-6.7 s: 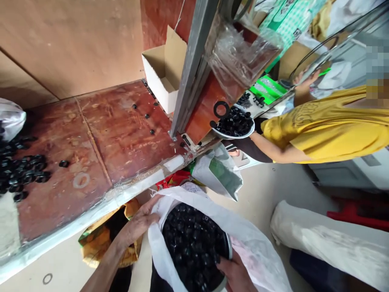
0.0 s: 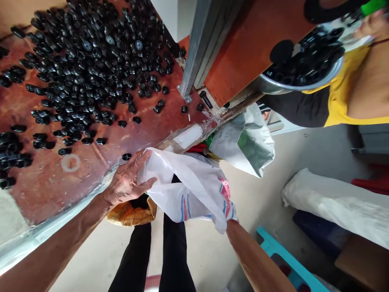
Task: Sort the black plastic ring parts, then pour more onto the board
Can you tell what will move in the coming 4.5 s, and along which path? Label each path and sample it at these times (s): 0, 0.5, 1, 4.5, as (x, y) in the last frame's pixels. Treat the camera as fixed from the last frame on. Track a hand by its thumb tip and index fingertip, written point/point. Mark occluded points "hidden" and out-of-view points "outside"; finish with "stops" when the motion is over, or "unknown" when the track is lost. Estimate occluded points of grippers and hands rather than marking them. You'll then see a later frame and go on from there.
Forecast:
white woven sack with pink and blue print: (188, 188) (196, 193) (199, 212) (190, 201)
left hand: (154, 177)/(151, 151) (155, 177)/(151, 151) (144, 212)/(164, 175) (150, 192)/(146, 163)

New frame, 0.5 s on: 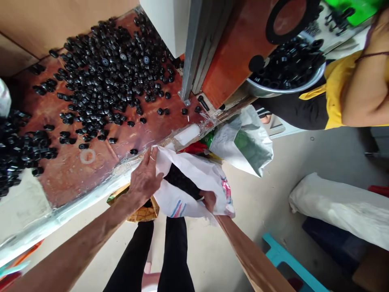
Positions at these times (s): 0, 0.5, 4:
white woven sack with pink and blue print: (193, 185) (194, 198) (187, 190)
left hand: (157, 170)/(154, 147) (147, 199)/(164, 165) (152, 183)/(150, 156)

